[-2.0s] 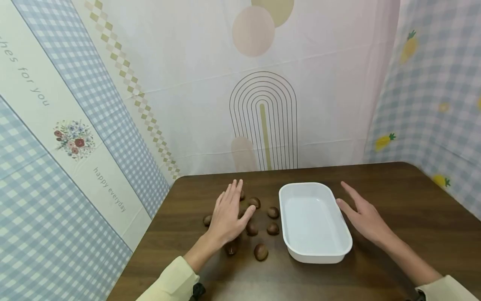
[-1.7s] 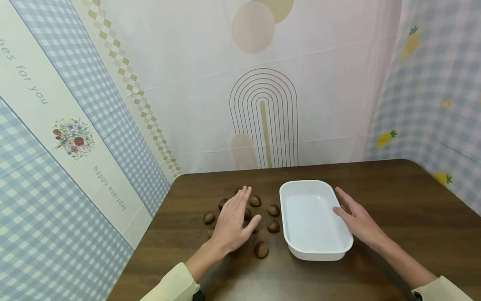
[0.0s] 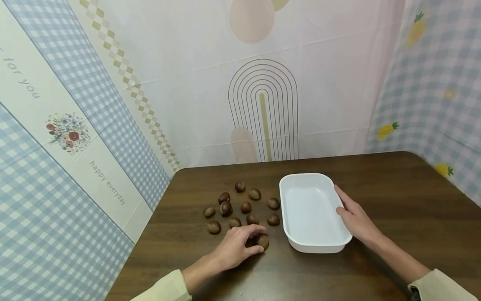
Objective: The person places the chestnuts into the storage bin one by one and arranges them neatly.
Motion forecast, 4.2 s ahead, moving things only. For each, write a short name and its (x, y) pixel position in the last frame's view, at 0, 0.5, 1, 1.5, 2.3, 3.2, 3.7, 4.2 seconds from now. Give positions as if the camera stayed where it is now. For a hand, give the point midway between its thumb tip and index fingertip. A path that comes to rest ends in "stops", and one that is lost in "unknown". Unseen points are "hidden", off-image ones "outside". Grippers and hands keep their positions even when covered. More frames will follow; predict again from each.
brown chestnut: (263, 242) (263, 241) (261, 221) (277, 209) (307, 210) (329, 225) (333, 233) (335, 236)
left hand: (267, 239) (266, 239) (266, 221) (281, 208) (312, 209) (335, 224) (337, 232) (340, 236)

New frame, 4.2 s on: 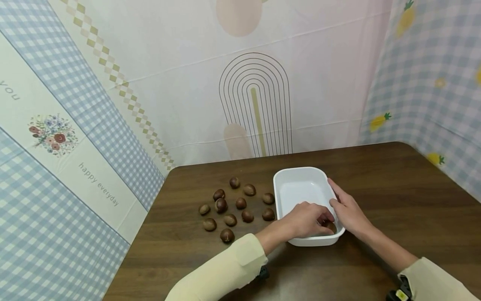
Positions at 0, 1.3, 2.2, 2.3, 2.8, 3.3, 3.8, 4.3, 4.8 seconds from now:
left hand: (335, 228) (332, 218) (284, 171) (280, 170) (272, 180) (273, 191) (272, 195) (272, 196) (269, 190)

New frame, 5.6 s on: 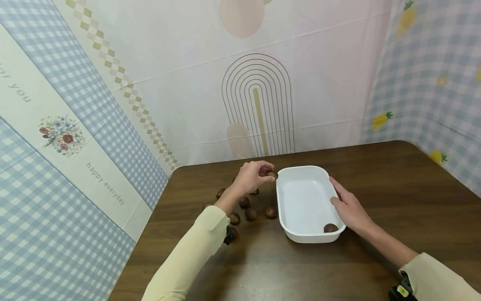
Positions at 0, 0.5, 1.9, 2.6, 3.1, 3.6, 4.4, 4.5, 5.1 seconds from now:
brown chestnut: (272, 176) (289, 181) (324, 210) (329, 217) stops
left hand: (276, 173) (293, 179) (328, 208) (333, 214) (334, 214) (332, 211) (302, 184) (296, 181) (271, 173)

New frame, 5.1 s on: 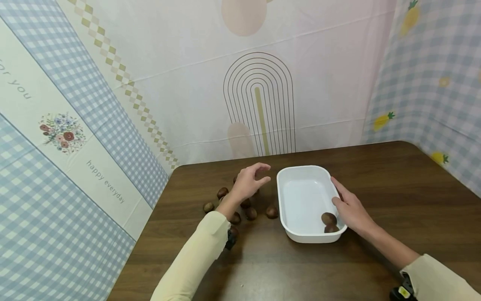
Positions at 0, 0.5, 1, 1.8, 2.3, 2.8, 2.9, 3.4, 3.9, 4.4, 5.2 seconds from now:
brown chestnut: (253, 188) (253, 188) (254, 188) (254, 188) (256, 186) (258, 180) (259, 179) (268, 175) (282, 176) (296, 181) (315, 192)
left hand: (272, 173) (263, 177) (260, 184) (258, 185) (260, 183) (263, 177) (264, 176) (274, 171) (287, 174) (301, 180) (320, 190)

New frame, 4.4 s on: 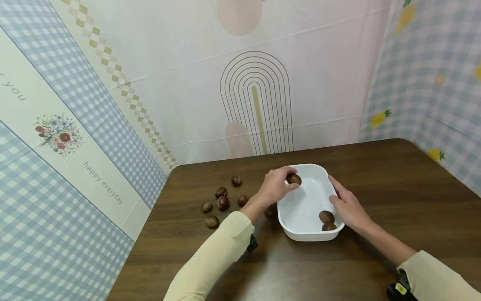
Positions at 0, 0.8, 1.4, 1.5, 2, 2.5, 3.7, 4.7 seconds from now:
brown chestnut: (294, 180) (313, 190) (317, 199) (319, 201) (324, 204) stops
left hand: (299, 178) (318, 187) (321, 197) (323, 198) (327, 200) (319, 193) (259, 168) (243, 177)

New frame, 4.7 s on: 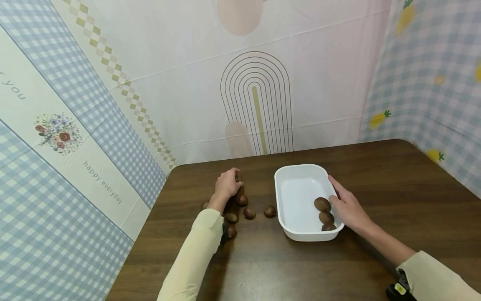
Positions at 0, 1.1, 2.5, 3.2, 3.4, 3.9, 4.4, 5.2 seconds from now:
dark brown chestnut: (238, 178) (246, 169) (294, 172) (311, 180) (314, 184) (318, 189) stops
left hand: (243, 176) (252, 168) (298, 169) (317, 180) (319, 182) (322, 187) (325, 186) (304, 174)

